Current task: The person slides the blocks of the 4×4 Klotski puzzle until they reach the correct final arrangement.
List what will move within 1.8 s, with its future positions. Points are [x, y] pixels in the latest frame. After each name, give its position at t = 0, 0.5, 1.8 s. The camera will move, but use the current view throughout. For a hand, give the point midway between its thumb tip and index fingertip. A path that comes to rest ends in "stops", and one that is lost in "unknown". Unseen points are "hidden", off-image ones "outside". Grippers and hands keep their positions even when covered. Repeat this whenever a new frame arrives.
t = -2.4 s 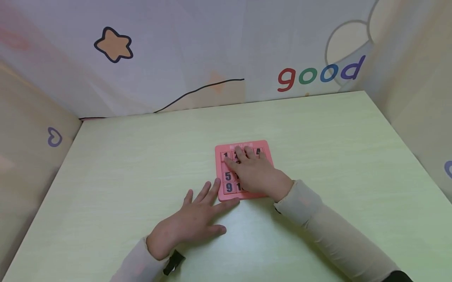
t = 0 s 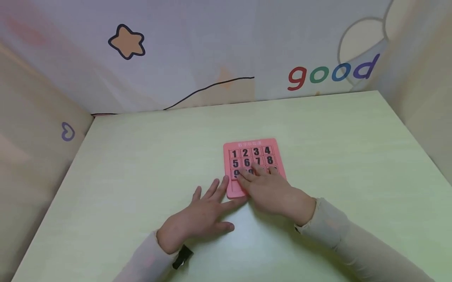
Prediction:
pink number 13 tile: hidden [250, 185] [238, 186]
right hand: [245, 184] [259, 190] [268, 191]

